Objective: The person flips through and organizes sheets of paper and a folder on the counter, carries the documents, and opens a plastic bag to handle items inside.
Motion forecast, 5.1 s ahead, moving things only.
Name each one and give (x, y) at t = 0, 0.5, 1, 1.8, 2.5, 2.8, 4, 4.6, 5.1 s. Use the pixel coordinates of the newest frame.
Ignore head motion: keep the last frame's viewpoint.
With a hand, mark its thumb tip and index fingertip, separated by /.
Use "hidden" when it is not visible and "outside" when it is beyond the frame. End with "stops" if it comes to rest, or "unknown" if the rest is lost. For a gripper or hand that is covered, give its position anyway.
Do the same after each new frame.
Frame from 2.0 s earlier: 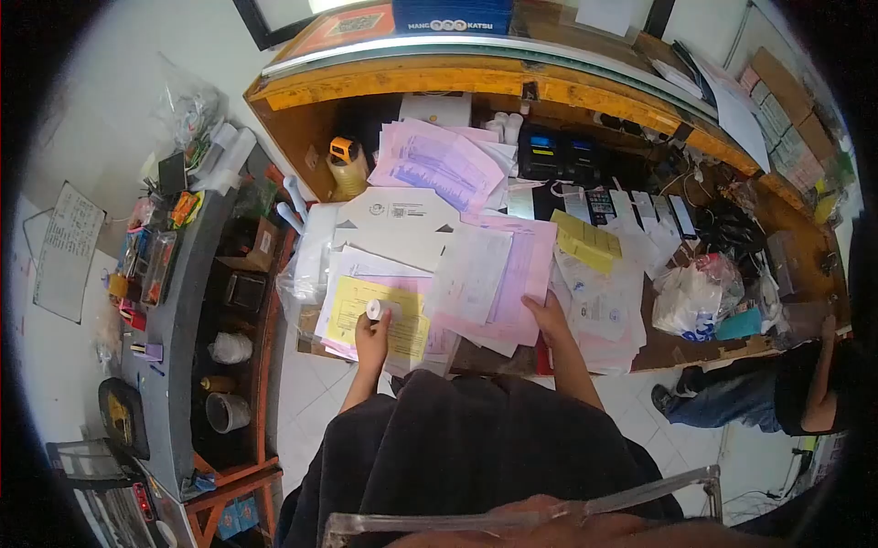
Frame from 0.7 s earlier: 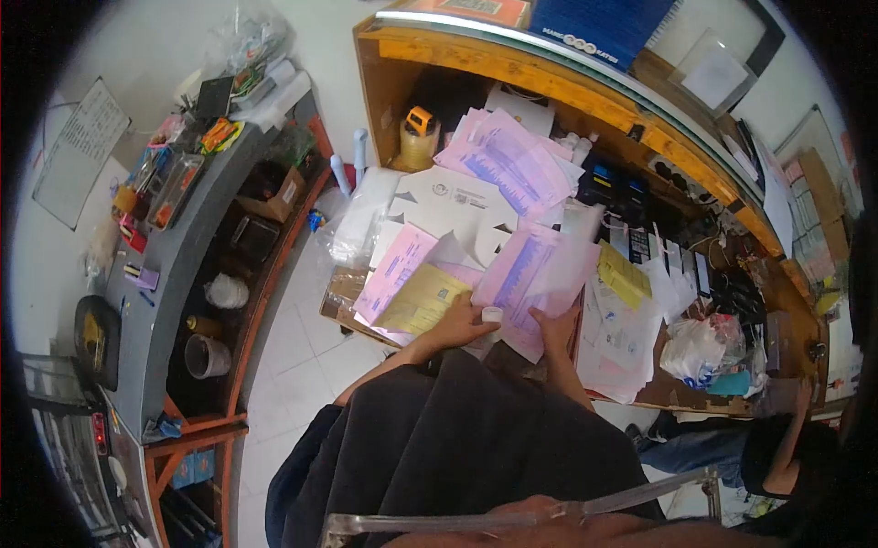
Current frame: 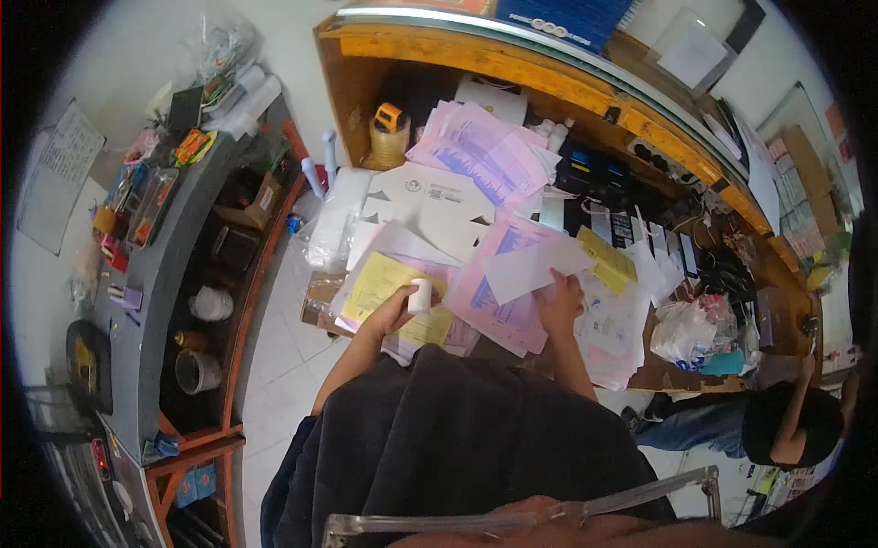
small white paper roll: (420, 295) (404, 276) (342, 281) (317, 306) (310, 307) (309, 307) (398, 303) stops
bunch of pink printed forms: (510, 285) (499, 285) (507, 286) (509, 282) (536, 282) (422, 277) (442, 301) stops
small white paper sheet: (538, 269) (521, 219) (508, 270) (506, 273) (528, 270) (419, 284) (423, 302) stops
paper stack topped by a yellow form: (395, 296) (395, 296) (401, 300) (395, 299) (397, 298) (360, 314) (488, 327) (487, 329) hidden
bundle of folded yellow papers: (606, 259) (606, 259) (606, 259) (606, 259) (606, 259) (606, 259) (606, 259) (602, 263) (544, 316)
left hand: (414, 287)/(433, 290) (397, 261)/(412, 273) (335, 264)/(367, 265) (306, 293)/(338, 284) (301, 296)/(332, 287) (305, 308)/(325, 303) (405, 334)/(374, 324) (479, 376)/(478, 365) (557, 347)/(537, 310)
right hand: (536, 299)/(558, 268) (505, 261)/(503, 239) (523, 285)/(560, 258) (531, 293)/(560, 274) (566, 292)/(589, 262) (463, 269)/(461, 235) (610, 355)/(631, 339) (637, 268)/(635, 265) (601, 347)/(595, 338)

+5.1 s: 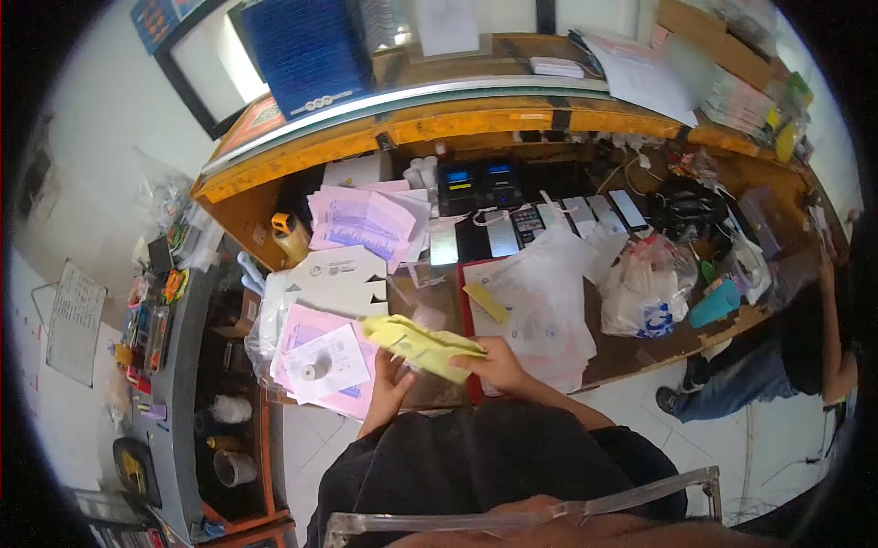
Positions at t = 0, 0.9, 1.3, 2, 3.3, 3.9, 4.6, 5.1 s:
bundle of folded yellow papers: (423, 345) (496, 338) (491, 351) (495, 348) (421, 369) (409, 377) (404, 367) (403, 370)
small folded yellow slip: (486, 303) (486, 303) (486, 303) (486, 303) (486, 303) (527, 284) (590, 303) hidden
left hand: (413, 372)/(392, 343) (453, 357)/(454, 346) (456, 367)/(456, 351) (458, 370)/(458, 358) (366, 363)/(390, 356) (389, 404)/(388, 392) (387, 400)/(382, 386) (381, 406)/(380, 394)
right hand: (453, 360)/(452, 352) (555, 371)/(555, 368) (560, 374)/(569, 358) (562, 366)/(565, 365) (449, 351)/(448, 318) (538, 286)/(541, 279) (544, 293)/(576, 277) (570, 266)/(584, 263)

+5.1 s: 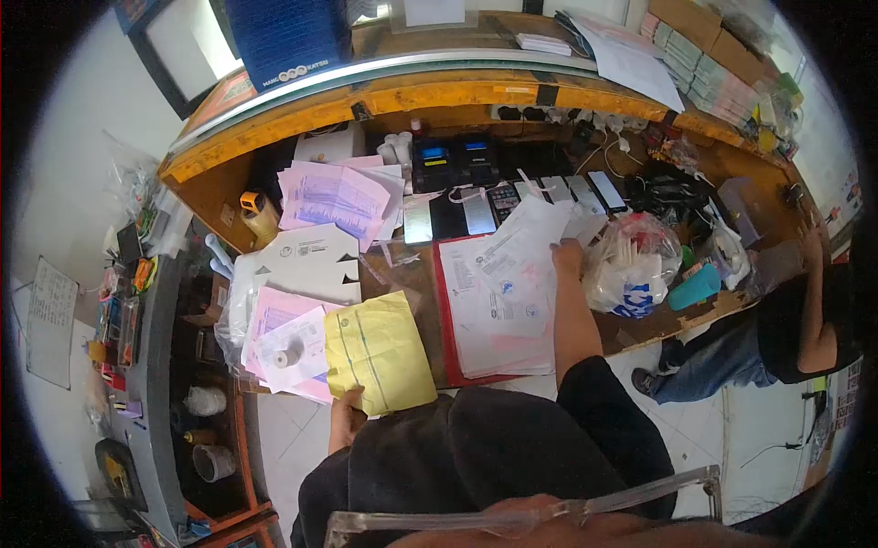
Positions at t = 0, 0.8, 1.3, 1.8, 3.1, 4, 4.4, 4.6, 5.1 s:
bundle of folded yellow papers: (379, 353) (379, 355) (387, 355) (390, 355) (395, 357) (400, 354) stops
thin white printed sheets: (524, 240) (519, 257) (494, 283) (493, 290) (489, 288) (490, 296) (489, 297) (483, 285) (494, 301)
left hand: (358, 392)/(355, 380) (359, 392)/(354, 374) (367, 390)/(364, 374) (367, 392)/(362, 377) (372, 391)/(370, 375) (375, 386)/(376, 374) (380, 387)/(383, 380) stops
right hand: (549, 245)/(563, 242) (548, 240)/(545, 247) (531, 270)/(538, 262) (518, 281)/(553, 266) (519, 297)/(543, 286) (532, 303)/(565, 287) (534, 297)/(538, 287) (503, 323)/(500, 305) (559, 295)/(548, 298)

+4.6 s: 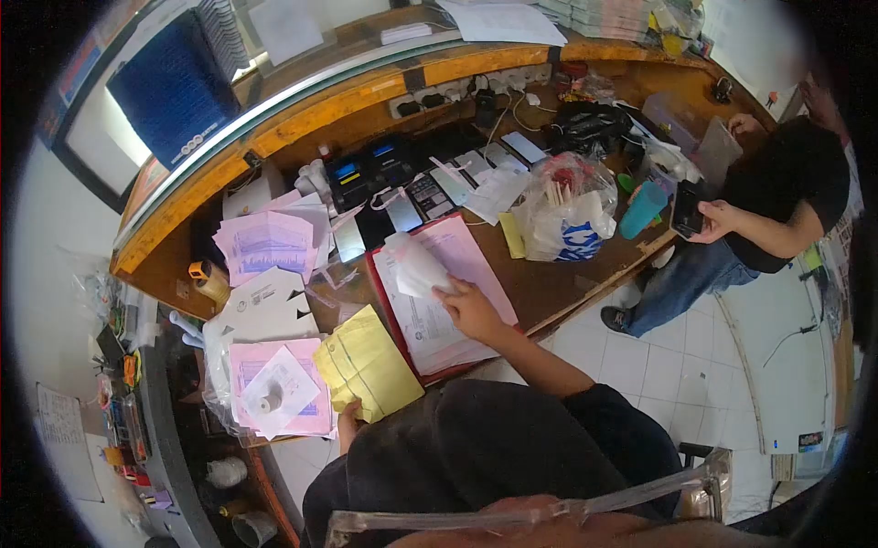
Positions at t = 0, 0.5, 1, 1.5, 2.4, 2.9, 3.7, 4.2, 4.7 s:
bundle of folded yellow papers: (366, 364) (368, 364) (368, 363) (368, 361) (367, 362) (367, 362) (350, 335) (405, 349) (407, 350)
black smartphone: (689, 210) (689, 210) (689, 210) (689, 210) (550, 273) stops
thin white printed sheets: (421, 278) (437, 289) (437, 289) (437, 289) (437, 289) (437, 289) (423, 298) hidden hidden
left hand: (357, 401)/(359, 395) (356, 399)/(363, 392) (356, 400)/(361, 396) (354, 398)/(360, 393) (355, 399)/(355, 394) (358, 397)/(356, 390) (377, 317)/(380, 315) (391, 314)/(391, 309) (396, 313)/(394, 311)
right hand: (446, 307)/(437, 291) (498, 263)/(490, 269) (656, 286)/(640, 274) (702, 242)/(675, 227) (564, 283)/(581, 283) (489, 299)/(498, 279) (448, 341)/(436, 311) (459, 311)/(475, 279) (478, 294)/(495, 270)

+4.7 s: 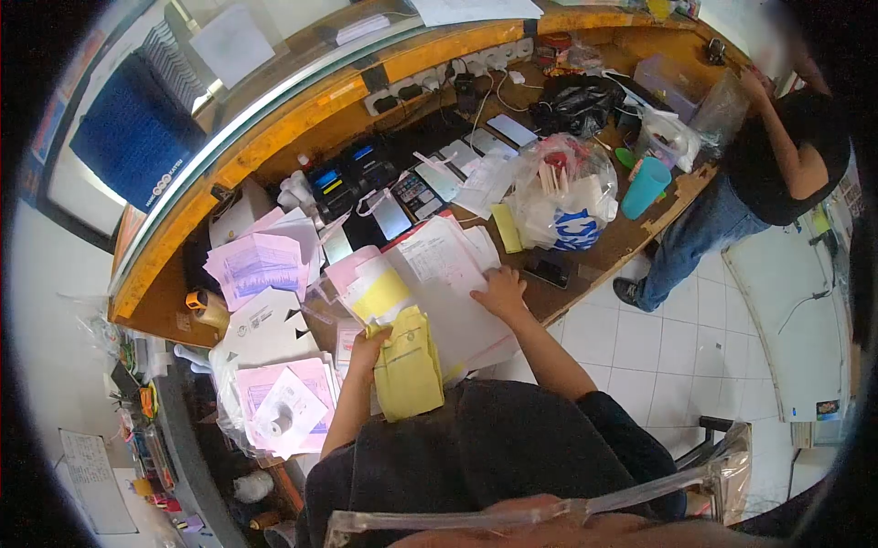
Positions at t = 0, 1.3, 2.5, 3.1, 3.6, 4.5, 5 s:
bundle of folded yellow papers: (406, 364) (402, 362) (390, 369) (389, 369) (390, 370) (381, 375) (364, 380)
stack of pink and white documents: (425, 290) (422, 294) (417, 297) (415, 302) (415, 308) (412, 309) (406, 309)
white sheet with printed table: hidden hidden hidden (501, 283) (505, 286) (537, 241) (451, 291)
left hand: (390, 329)/(389, 325) (380, 320)/(372, 319) (367, 328)/(365, 327) (364, 331)/(360, 331) (364, 331)/(360, 329) (356, 337)/(353, 334) (344, 340)/(341, 335)
right hand: (475, 298)/(491, 269) (456, 303)/(469, 274) (428, 317)/(424, 308) (522, 274)/(523, 269) (527, 274)/(525, 271) (581, 259)/(579, 234) (480, 273)/(475, 256)

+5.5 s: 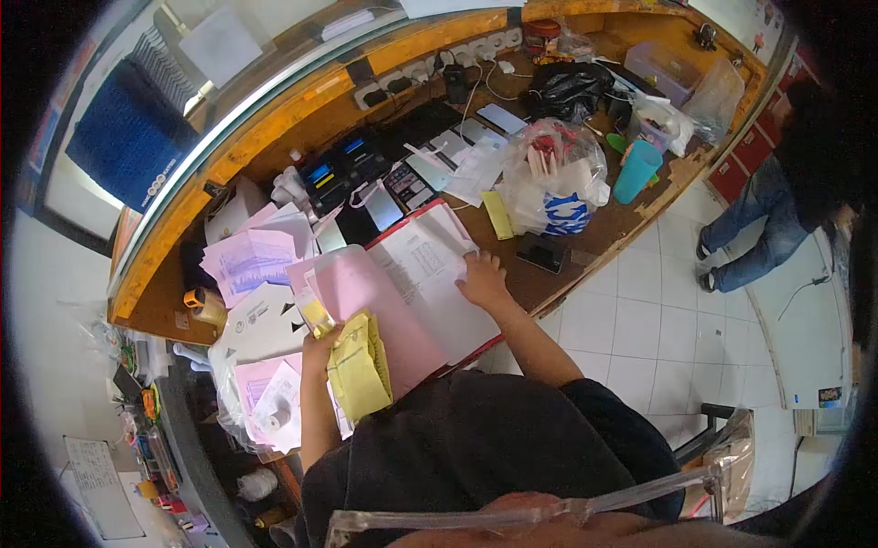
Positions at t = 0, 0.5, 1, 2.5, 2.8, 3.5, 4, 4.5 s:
bundle of folded yellow papers: (359, 367) (361, 367) (362, 366) (368, 365) (369, 364) (368, 364) (370, 366) (384, 347)
white sheet with printed table: (435, 281) (420, 287) (432, 290) (443, 276) (433, 279) (421, 292) (424, 295) (440, 288)
left hand: (341, 327)/(338, 323) (342, 329)/(339, 325) (342, 329)/(339, 325) (346, 327)/(343, 322) (349, 327)/(347, 321) (348, 327)/(345, 322) (346, 330)/(345, 323) (359, 300)/(360, 298)
right hand: (461, 282)/(471, 258) (450, 309)/(439, 276) (457, 298)/(458, 271) (465, 263)/(481, 249) (462, 277)/(471, 258) (461, 297)/(443, 267) (463, 297)/(438, 271) (447, 274)/(459, 239)

